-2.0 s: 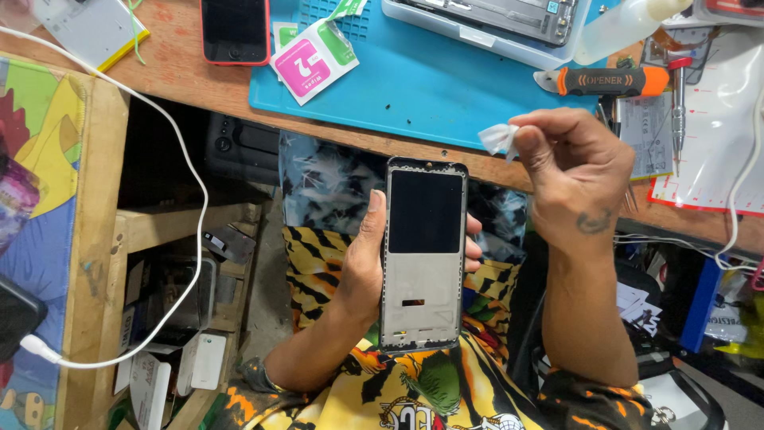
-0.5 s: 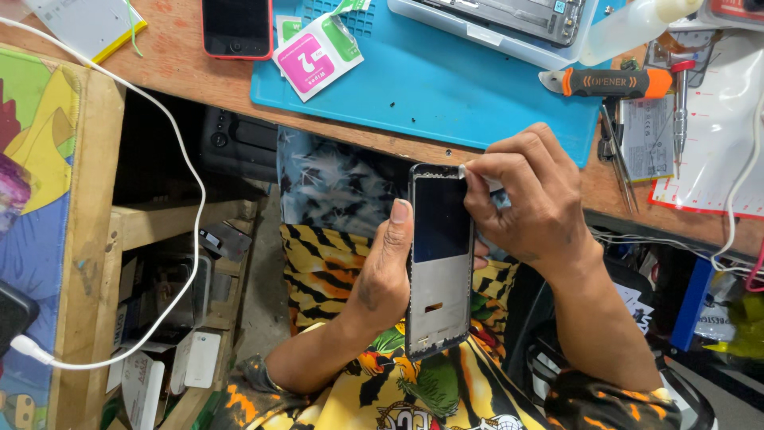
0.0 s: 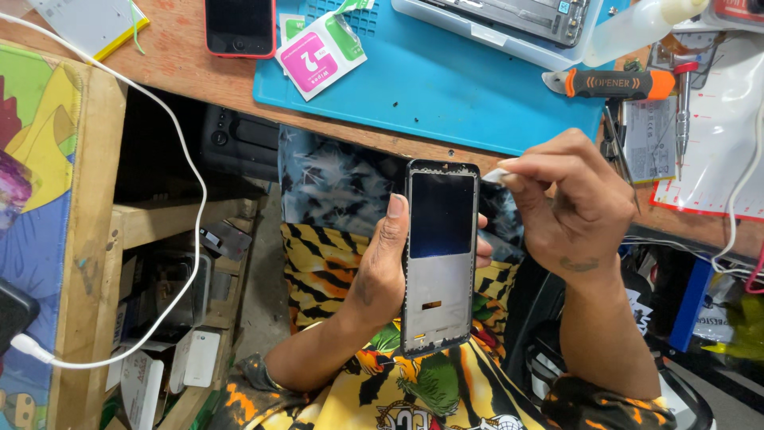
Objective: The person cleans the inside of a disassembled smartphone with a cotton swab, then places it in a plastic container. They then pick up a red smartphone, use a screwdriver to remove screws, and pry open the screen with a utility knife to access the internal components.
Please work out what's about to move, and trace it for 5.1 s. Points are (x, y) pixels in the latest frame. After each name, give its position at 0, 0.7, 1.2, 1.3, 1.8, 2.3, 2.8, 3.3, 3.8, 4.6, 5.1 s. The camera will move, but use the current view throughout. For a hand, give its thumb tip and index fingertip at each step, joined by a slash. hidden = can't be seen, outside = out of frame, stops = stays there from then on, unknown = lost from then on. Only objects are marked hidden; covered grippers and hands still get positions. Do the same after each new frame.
disassembled smartphone frame: (439, 257) (435, 236) (424, 220) (428, 216) (397, 176) (390, 173) (425, 213) (407, 179) (438, 125) (416, 144) (405, 106)
small white cleaning wipe: (497, 176) (455, 161) (426, 205) (421, 182) (457, 270) (465, 241) (437, 143) (485, 232) (499, 208) (517, 178) (581, 276)
left hand: (390, 197)/(469, 216) (382, 178)/(437, 187) (368, 164)/(432, 166) (367, 156)/(423, 162) (324, 127)/(408, 117) (320, 129)/(397, 106) (368, 161)/(438, 153) (347, 136)/(414, 111) (339, 125)/(354, 73) (412, 169)/(365, 89) (401, 133)/(376, 74)
right hand: (502, 170)/(508, 165) (463, 187)/(457, 162) (452, 219)/(444, 179) (437, 195)/(420, 169) (463, 276)/(458, 268) (475, 243)/(478, 228) (440, 140)/(472, 98) (503, 201)/(515, 201) (511, 186)/(507, 167) (526, 189)/(534, 174) (593, 264)/(601, 278)

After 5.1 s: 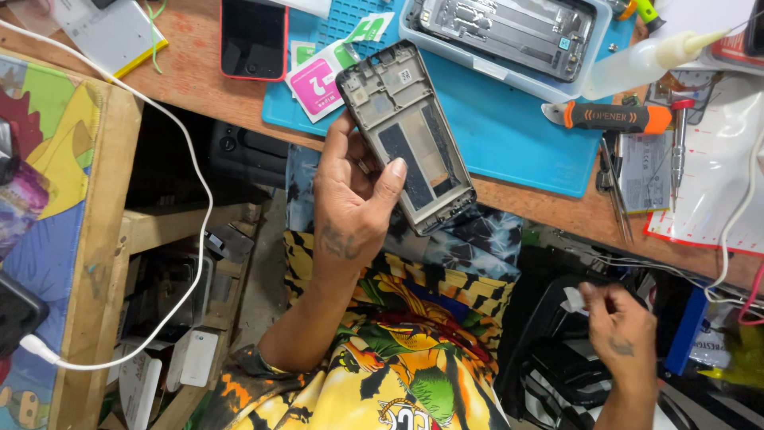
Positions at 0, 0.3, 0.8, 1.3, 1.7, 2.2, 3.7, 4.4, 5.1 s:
disassembled smartphone frame: (406, 137) (411, 141) (448, 171) (442, 164) (418, 163) (425, 171) (435, 205) (435, 208) (441, 203)
white adhesive backing strip: hidden hidden hidden hidden (440, 193) (470, 258) hidden hidden hidden
left hand: (400, 163)/(379, 106) (408, 166)/(386, 112) (440, 202)/(432, 155) (446, 157)/(443, 143) (421, 150)/(415, 143) (415, 149)/(416, 137) (382, 174)/(435, 161) (386, 176)/(454, 168) (409, 194)/(462, 174)
right hand: (586, 289)/(594, 303) (536, 327)/(544, 316) (488, 198)/(524, 167) (474, 164)/(480, 156) (442, 195)/(452, 198) (470, 283)/(482, 281) (425, 216)/(434, 187) (440, 217)/(453, 193) (445, 207)/(455, 194)

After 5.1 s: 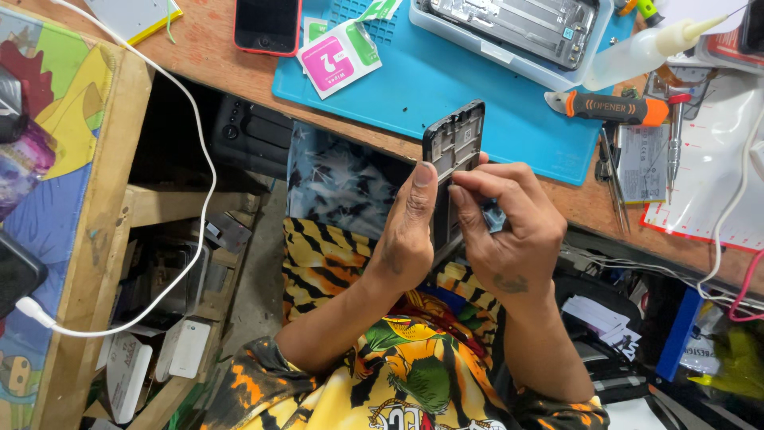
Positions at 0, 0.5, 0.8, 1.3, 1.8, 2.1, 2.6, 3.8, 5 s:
disassembled smartphone frame: (450, 182) (451, 180) (443, 183) (438, 177) (443, 181) (442, 182) (441, 179) (313, 121) (410, 171)
left hand: (420, 169)/(471, 156) (424, 165)/(459, 182) (406, 154)/(453, 171) (397, 157)/(460, 146) (395, 160)/(452, 159) (394, 159)/(458, 160) (396, 158)/(454, 161) (232, 115)/(324, 73) (353, 141)/(425, 128)
right hand: (454, 186)/(465, 172) (455, 189)/(465, 180) (441, 219)/(460, 208) (432, 189)/(452, 162) (432, 182)/(445, 182) (427, 191)/(443, 192) (428, 185)/(437, 175) (420, 335)/(414, 337) (416, 316)/(413, 192)

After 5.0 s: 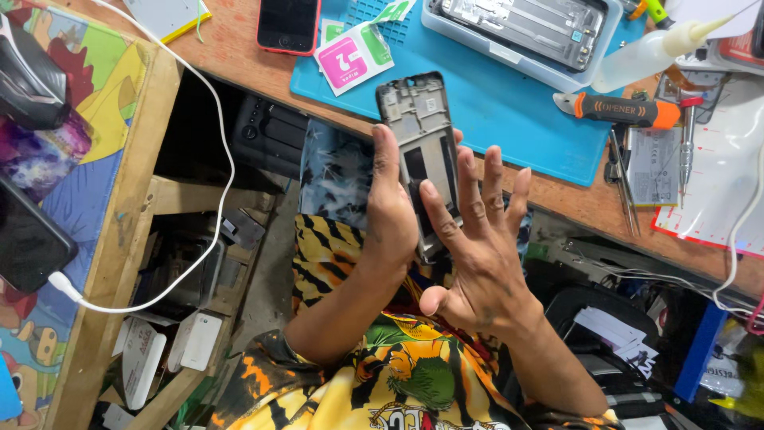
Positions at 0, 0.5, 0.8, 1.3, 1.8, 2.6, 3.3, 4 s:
disassembled smartphone frame: (423, 165) (412, 156) (422, 162) (425, 166) (420, 160) (498, 87) outside outside
left hand: (369, 134)/(439, 124) (350, 123)/(432, 113) (368, 129)/(411, 107) (375, 132)/(444, 123) (364, 130)/(429, 114) (422, 94)/(430, 83) outside outside
right hand: (423, 304)/(425, 184) (486, 292)/(466, 162) (420, 273)/(409, 164) (432, 269)/(466, 144) (440, 227)/(452, 193) (495, 153)/(546, 60) (524, 40)/outside (524, 38)/outside

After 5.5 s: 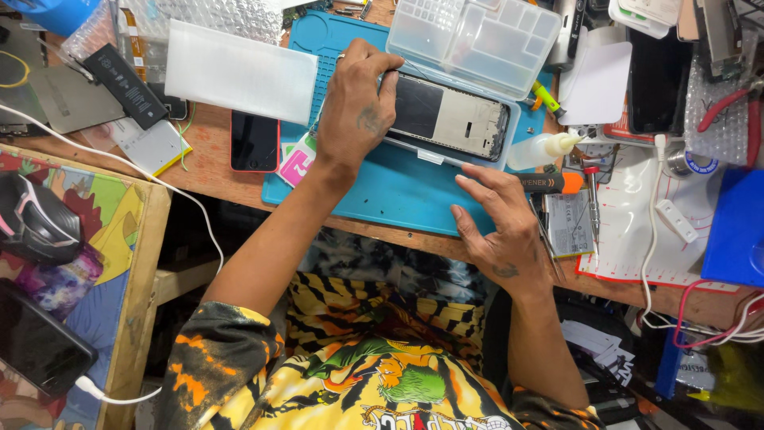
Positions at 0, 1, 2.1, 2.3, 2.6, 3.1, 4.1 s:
clear plastic container with hinged lid: (448, 107) (448, 107) (439, 100) (442, 108) (451, 121) (441, 122) (436, 102)
left hand: (392, 73)/(396, 58) (399, 65)/(391, 66) outside/(370, 13) (399, 24)/(394, 42) (435, 142)/(412, 136) (426, 169)/(420, 153) (402, 161)/(392, 144)
right hand: (453, 209)/(460, 178) (456, 214)/(461, 183) (471, 215)/(477, 189) (473, 215)/(482, 188) (479, 218)/(489, 193) (436, 187)/(454, 106) (428, 158)/(441, 71)

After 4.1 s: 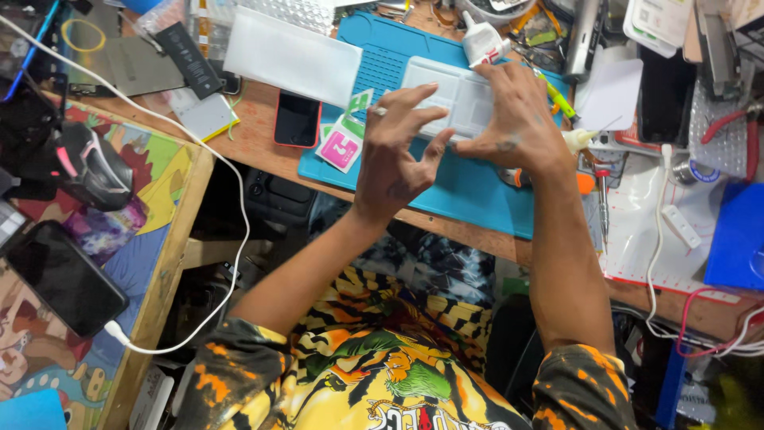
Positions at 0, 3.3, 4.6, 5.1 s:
left hand: (444, 135)/(437, 118) (331, 207)/(323, 185) (278, 298)/(278, 290) (300, 313)/(308, 303)
right hand: (458, 145)/(480, 67) outside (109, 225)/(45, 178) (256, 231)/(265, 172)

